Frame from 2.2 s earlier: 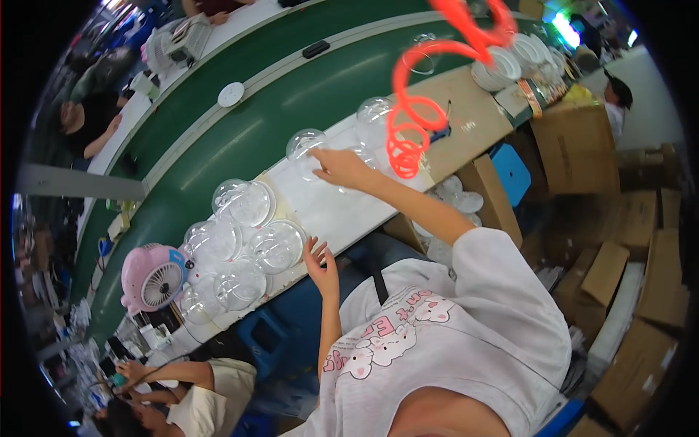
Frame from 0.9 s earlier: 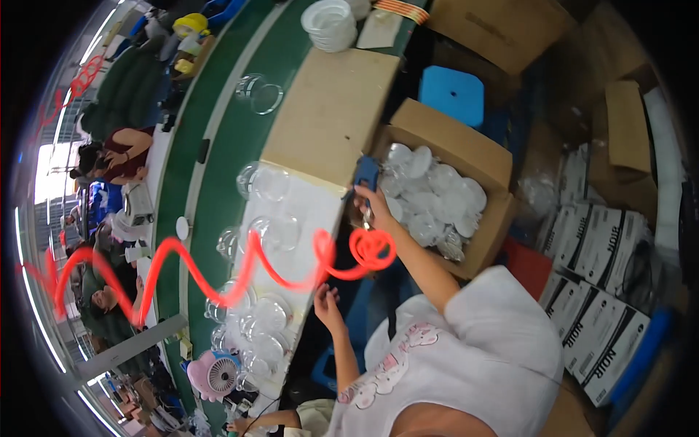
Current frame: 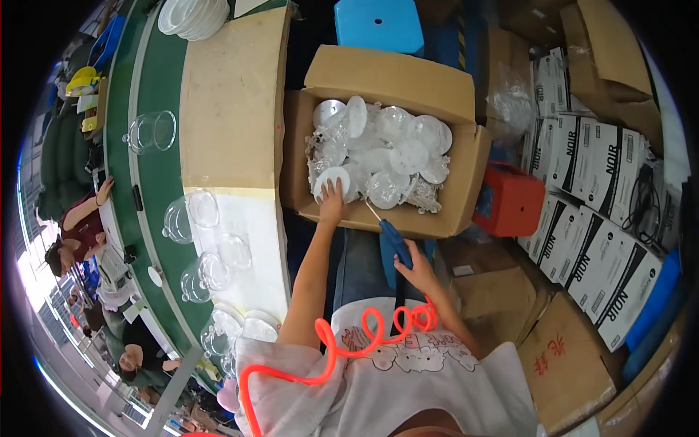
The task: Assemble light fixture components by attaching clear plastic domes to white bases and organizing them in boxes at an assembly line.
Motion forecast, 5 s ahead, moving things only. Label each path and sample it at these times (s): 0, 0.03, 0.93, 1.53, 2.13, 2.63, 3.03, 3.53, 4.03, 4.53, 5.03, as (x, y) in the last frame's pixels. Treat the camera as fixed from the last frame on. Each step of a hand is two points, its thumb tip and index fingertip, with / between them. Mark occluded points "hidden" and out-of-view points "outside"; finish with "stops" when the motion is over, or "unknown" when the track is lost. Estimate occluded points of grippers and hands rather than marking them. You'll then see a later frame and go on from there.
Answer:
blue air blow gun: (394, 240) (394, 240) (388, 268) (363, 270) (395, 258) (395, 249) (401, 257) (375, 259) (390, 265) stops
white base with clear ornament: (333, 184) (333, 185) (305, 176) (300, 186) (230, 187) (228, 200) stops
white base with clear ornament: hidden hidden hidden hidden hidden hidden (321, 189) (322, 170) (309, 181) (319, 195) (232, 127)
left hand: (336, 200)/(334, 179) (333, 200)/(329, 181) (296, 182)/(298, 171) (290, 193)/(293, 182) (217, 203)/(216, 196) (306, 213)/(291, 204) (317, 175)/(312, 180) (316, 177)/(324, 170) (305, 191)/(310, 180) (312, 204)/(319, 192) (227, 137)/(228, 130)
right hand: (396, 264)/(400, 243) (394, 265)/(398, 244) (404, 272)/(404, 258) (390, 272)/(388, 262) (404, 269)/(412, 259) (403, 266)/(412, 256) (408, 278)/(415, 269) (395, 275)/(398, 262) (410, 273)/(410, 262) (410, 262)/(408, 251) (401, 275)/(403, 265)

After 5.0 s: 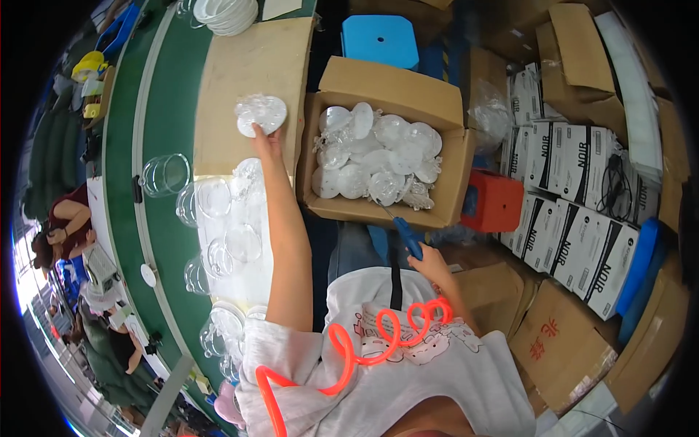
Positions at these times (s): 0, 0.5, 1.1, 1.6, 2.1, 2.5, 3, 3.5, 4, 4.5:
blue air blow gun: (407, 236) (408, 231) (406, 247) (397, 238) (421, 229) (415, 227) (429, 223) (413, 235) (404, 220) hidden
white base with clear ornament: hidden hidden (359, 182) (344, 178) (338, 177) (333, 189) (268, 200) (228, 122) (221, 131) (221, 131)
left hand: (255, 123)/(254, 118) (302, 152)/(285, 150) (362, 183)/(352, 184) (344, 179)/(347, 178) (323, 177)/(328, 172) (318, 189)/(324, 181) (252, 198)/(254, 187) (216, 136)/(224, 118) (222, 125)/(218, 138) (269, 260)/(266, 249)
right hand: (412, 257)/(413, 248) (411, 252)/(412, 245) (405, 266)/(407, 260) (405, 258)/(404, 251) (430, 248)/(428, 241) (429, 243)/(426, 234) (436, 244)/(435, 238) (411, 256)/(411, 250) (408, 243)/(408, 239) (390, 217)/(395, 213)

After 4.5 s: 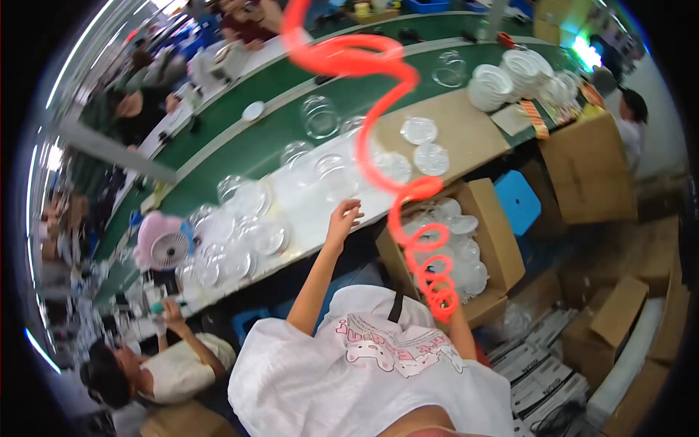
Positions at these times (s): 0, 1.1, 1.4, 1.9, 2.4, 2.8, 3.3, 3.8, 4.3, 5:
clear plastic dome: (334, 175) (334, 175) (334, 175) (334, 175) (334, 181) (320, 155) stops
clear plastic dome: (320, 117) (320, 117) (320, 117) (320, 117) (320, 117) (320, 117) (320, 117) (284, 133) (301, 205) (300, 219)
left hand: (356, 207)/(358, 201) (306, 161)/(278, 154) (308, 166)/(279, 159) (307, 154)/(298, 148) (289, 171)/(280, 167) (287, 173)/(278, 168) (289, 176)/(273, 167) (285, 219)/(279, 208) (289, 234)/(289, 226) (312, 232)/(286, 214)
right hand: (414, 288)/(417, 291) (399, 267)/(403, 260) (406, 238)/(406, 242) (336, 197)/(345, 187) (332, 170)/(340, 163) (315, 149)/(322, 143) (280, 117)/(294, 110) (273, 119)/(281, 110) (296, 193)/(302, 184) (304, 182)/(307, 171)

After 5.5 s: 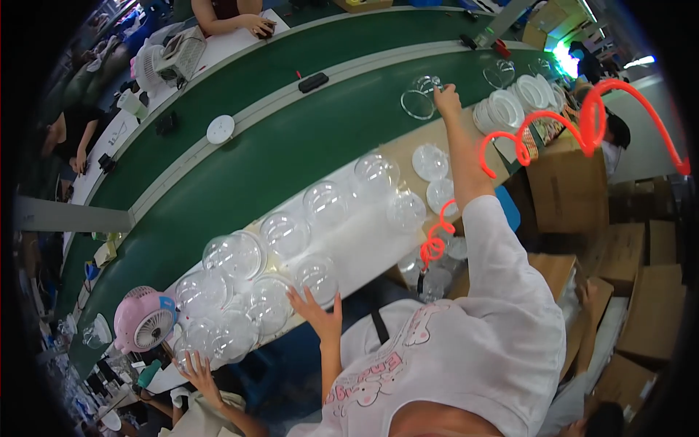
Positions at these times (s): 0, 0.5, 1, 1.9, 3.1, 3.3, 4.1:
blue air blow gun: (422, 280) (422, 280) (422, 280) (422, 280) (422, 280) (422, 280) (414, 300)
clear plastic dome: (422, 98) (415, 100) (427, 69) (355, 248) stops
left hand: (335, 296)/(302, 287) (334, 300)/(307, 289) (331, 290)/(318, 275) (313, 274)/(308, 262) (412, 267)/(411, 266) (400, 283)/(396, 287) (428, 314)/(424, 318)
right hand: (431, 87)/(443, 87) (425, 82)/(436, 79) (450, 67)/(463, 68) (350, 253)/(359, 238) (402, 323)/(403, 320) (400, 319)/(402, 318) (413, 306)/(405, 307)

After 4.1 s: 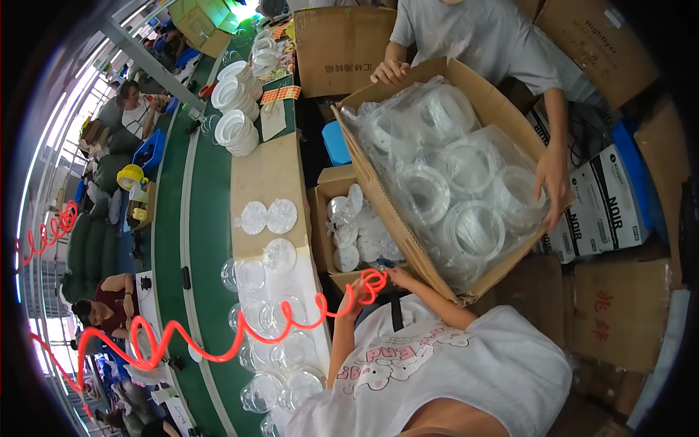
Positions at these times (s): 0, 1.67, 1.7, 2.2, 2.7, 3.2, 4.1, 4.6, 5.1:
blue air blow gun: (384, 263) (397, 273) (396, 269) (383, 284) (401, 268) (406, 266) (404, 260) (402, 274) (404, 271)
white base with clear ornament: hidden (344, 262) (344, 262) (339, 262) (350, 260) (356, 245) (351, 255) (341, 262) (345, 263)
left hand: (357, 282)/(363, 285) (370, 317)/(372, 307) (366, 312)/(368, 304) (361, 267)/(338, 262) (354, 273)/(343, 266) (350, 256)/(351, 252) (347, 267)/(347, 264) (339, 274)/(339, 270) (343, 275)/(342, 272)
right hand: (379, 272)/(383, 278) (405, 280)/(403, 269) (405, 281)/(404, 270) (396, 299)/(396, 288) (407, 287)/(407, 279) (422, 278)/(419, 271) (420, 272)/(418, 266) (419, 285)/(416, 280) (422, 280)/(420, 276)

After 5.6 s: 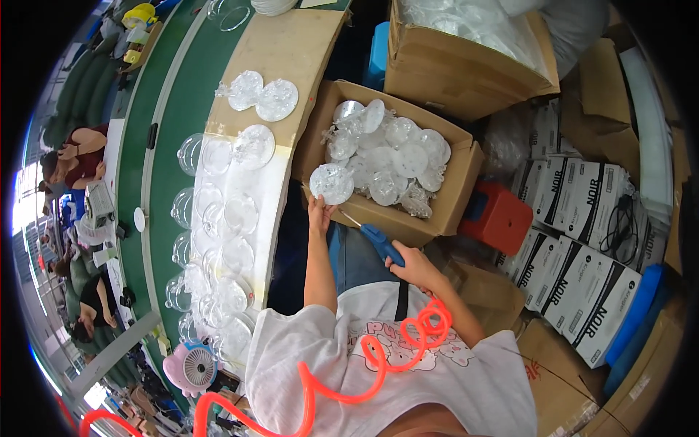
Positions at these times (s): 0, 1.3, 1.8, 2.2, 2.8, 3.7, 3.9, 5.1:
blue air blow gun: (381, 244) (392, 223) (402, 230) (408, 247) (420, 229) (381, 196) (365, 202) (391, 229)
white base with clear ornament: (331, 184) (292, 57) stops
white base with clear ornament: hidden (385, 184) (385, 184) (387, 188) (371, 167) (375, 192) (357, 200) (328, 183)
left hand: (321, 194)/(322, 188) (285, 65)/(288, 58) (368, 149)/(360, 140) (396, 186)/(382, 182) (358, 182)/(359, 168) (365, 181)/(372, 175) (343, 186)/(360, 183) (308, 179)/(324, 164)
right hand: (392, 261)/(394, 253) (387, 237)/(395, 237) (397, 242)/(404, 243) (401, 266)/(408, 267) (411, 243)/(413, 244) (377, 218)/(382, 210) (372, 224)/(375, 216) (399, 248)/(403, 242)

